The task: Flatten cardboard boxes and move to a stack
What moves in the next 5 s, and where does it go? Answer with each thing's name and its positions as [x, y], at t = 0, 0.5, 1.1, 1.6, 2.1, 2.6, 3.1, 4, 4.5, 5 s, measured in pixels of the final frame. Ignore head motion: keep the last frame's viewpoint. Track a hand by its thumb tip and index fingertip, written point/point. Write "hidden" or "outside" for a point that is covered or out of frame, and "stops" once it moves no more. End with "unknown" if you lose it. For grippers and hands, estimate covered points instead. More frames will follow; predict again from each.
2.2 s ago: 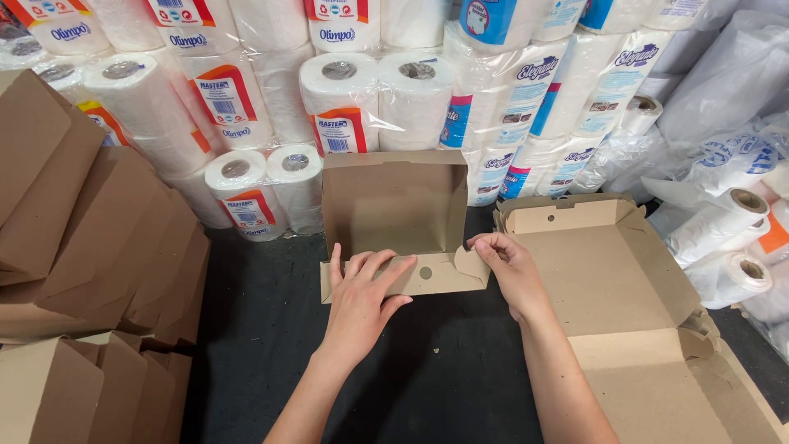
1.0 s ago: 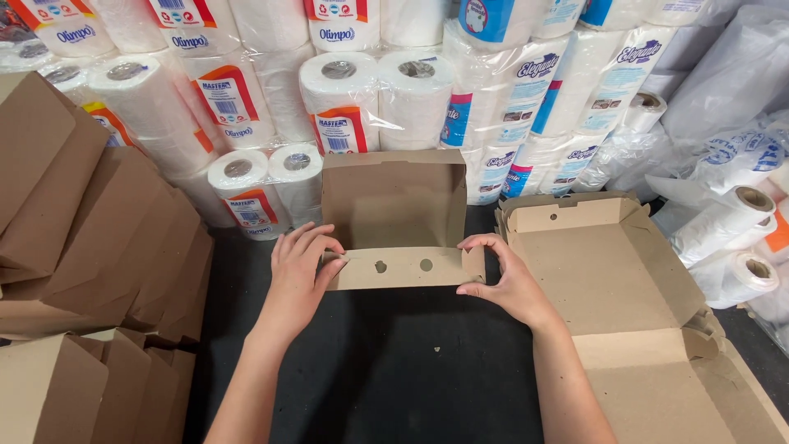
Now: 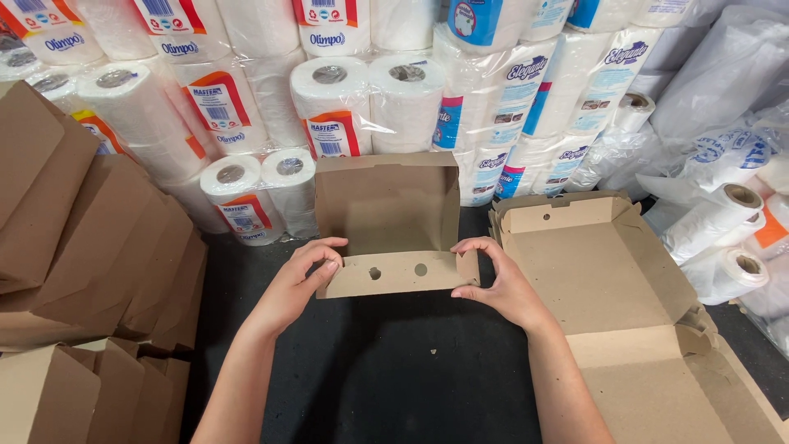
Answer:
brown cardboard box: [392, 228] [390, 227] [395, 255] [391, 282] [400, 283] [440, 258] [420, 252] [423, 262] stops
left hand: [334, 261]/[343, 273] [344, 265]/[342, 234] [368, 331]/[367, 334] [363, 400]/[362, 397] [477, 439]/[478, 393] [389, 383]/[398, 380] [319, 329]/[334, 337] [320, 321]/[336, 329] [375, 324]/[386, 330] [394, 320]/[398, 327]
right hand: [450, 296]/[459, 252] [452, 294]/[462, 249] [466, 233]/[476, 214] [458, 222]/[456, 215] [480, 242]/[490, 231] [532, 271]/[529, 261] [469, 300]/[491, 265] [425, 336]/[424, 326] [421, 328]/[421, 328] [428, 329]/[420, 333]

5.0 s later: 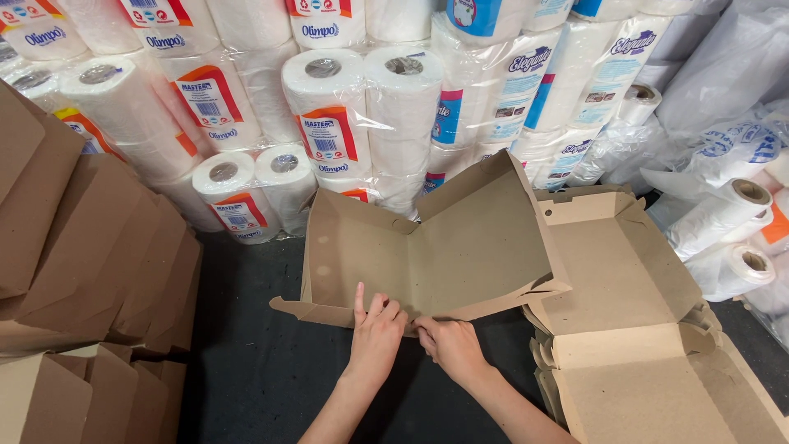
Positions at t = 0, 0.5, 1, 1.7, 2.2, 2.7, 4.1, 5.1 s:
brown cardboard box: [422, 259] [421, 258] [422, 257] [420, 266] [331, 287] [335, 279] [333, 281] [359, 305]
left hand: [392, 320]/[397, 328] [404, 323]/[403, 329] [400, 325]/[404, 328] [384, 326]/[387, 327] [305, 357]/[307, 358] [383, 359]/[387, 362] [385, 345]/[391, 337] [379, 237]/[379, 220]
right hand: [427, 329]/[419, 334] [424, 337]/[411, 337] [433, 340]/[412, 338] [448, 333]/[447, 294] [415, 342]/[417, 339] [403, 343]/[395, 337] [477, 313]/[474, 313] [516, 305]/[502, 268]

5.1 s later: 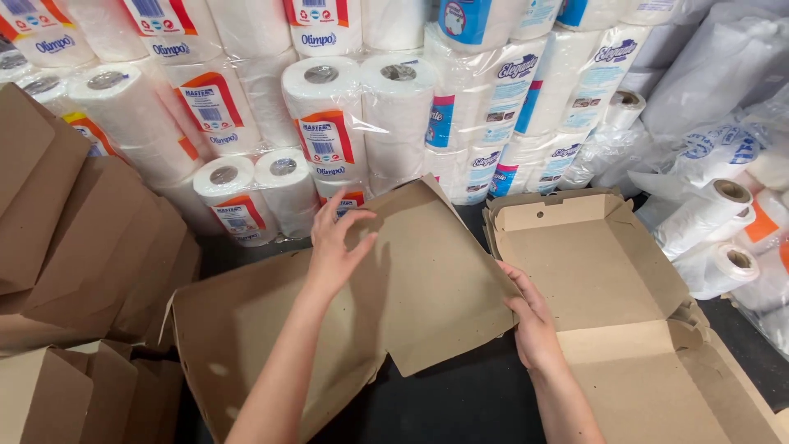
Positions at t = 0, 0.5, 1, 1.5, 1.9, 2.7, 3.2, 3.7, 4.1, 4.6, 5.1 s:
brown cardboard box: [355, 302] [367, 251] [336, 245] [320, 274] [326, 269] [365, 273] [365, 267] [367, 263] [368, 264] [388, 256] [441, 272]
left hand: [374, 236]/[374, 220] [330, 195]/[311, 172] [247, 275]/[225, 258] [289, 316]/[236, 296] [325, 335]/[328, 329] [370, 345]/[369, 352] [374, 337]/[370, 346] [381, 325]/[380, 339] [381, 333]/[380, 341] [305, 334]/[320, 317] [351, 347]/[363, 341]
right hand: [508, 301]/[494, 266] [570, 282]/[592, 254] [401, 365]/[398, 322] [370, 424]/[379, 399] [407, 367]/[418, 364] [452, 284]/[471, 260] [439, 280]/[458, 267] [432, 286]/[461, 278] [443, 276]/[464, 260] [501, 281]/[511, 269] [566, 280]/[572, 262]

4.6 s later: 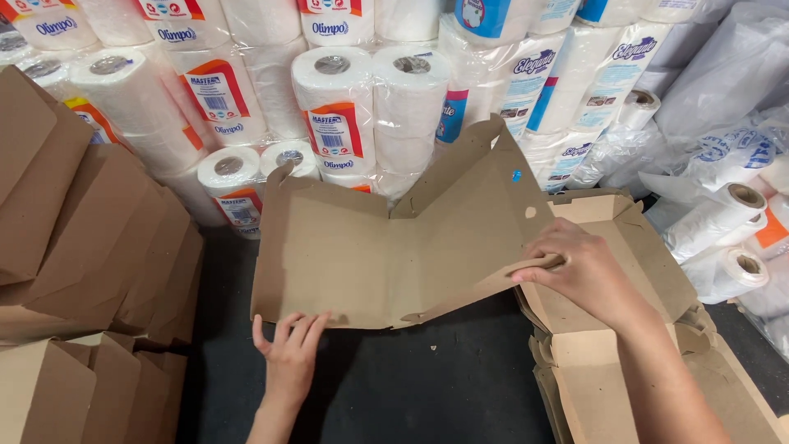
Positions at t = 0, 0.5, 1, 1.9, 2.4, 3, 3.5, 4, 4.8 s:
brown cardboard box: [397, 253] [450, 270] [452, 270] [446, 274] [418, 299] [397, 322] [397, 321] [394, 318] [563, 331]
left hand: [311, 328]/[326, 312] [356, 342]/[369, 337] [347, 347]/[347, 346] [323, 350]/[330, 350] [228, 357]/[254, 345] [224, 371]/[226, 357] [208, 383]/[201, 370] [278, 422]/[265, 408] [395, 385]/[379, 351]
right hand: [513, 281]/[523, 269] [578, 282]/[584, 264] [435, 346]/[436, 338] [406, 335]/[383, 343] [365, 373]/[352, 394] [383, 375]/[369, 355] [453, 358]/[456, 313] [551, 306]/[546, 306] outside

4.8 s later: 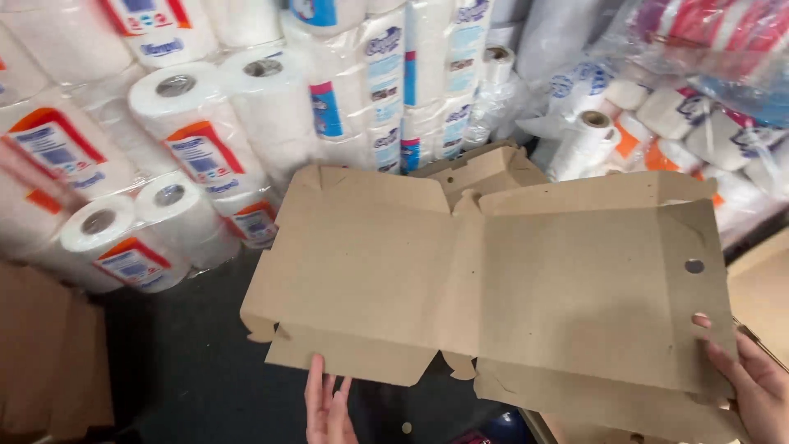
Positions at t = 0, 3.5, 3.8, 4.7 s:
brown cardboard box: hidden [270, 400] [306, 281] [304, 235]
left hand: [335, 390]/[315, 362] outside [241, 394]/[159, 364] [304, 257]/[296, 221]
right hand: [708, 345]/[695, 321] [345, 419]/[320, 392] [368, 283]/[356, 240] [371, 217]/[342, 207]

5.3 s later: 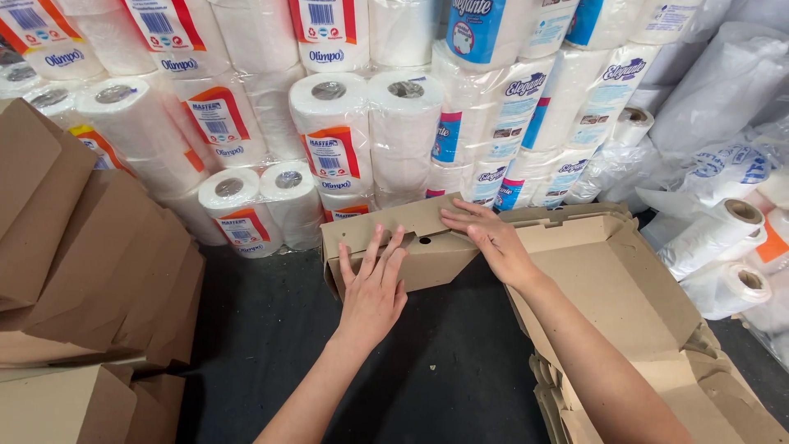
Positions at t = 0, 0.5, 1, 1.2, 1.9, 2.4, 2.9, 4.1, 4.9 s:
brown cardboard box: [399, 247] [396, 238] [397, 237] [396, 239] [395, 238] [394, 238] [394, 240] [395, 240] [388, 300]
left hand: [399, 281]/[407, 251] [412, 293]/[401, 275] [414, 294]/[413, 265] [415, 296]/[417, 267] [413, 292]/[418, 265] [378, 280]/[381, 257] [333, 271]/[333, 253] [351, 290]/[353, 251] [322, 399]/[333, 403]
right hand: [469, 224]/[442, 219] [451, 206]/[438, 183] [456, 258]/[457, 253] [454, 257]/[454, 265] [504, 243]/[491, 252] [455, 300]/[477, 265] [454, 298]/[465, 260] [455, 295]/[464, 264] [454, 247]/[454, 234]

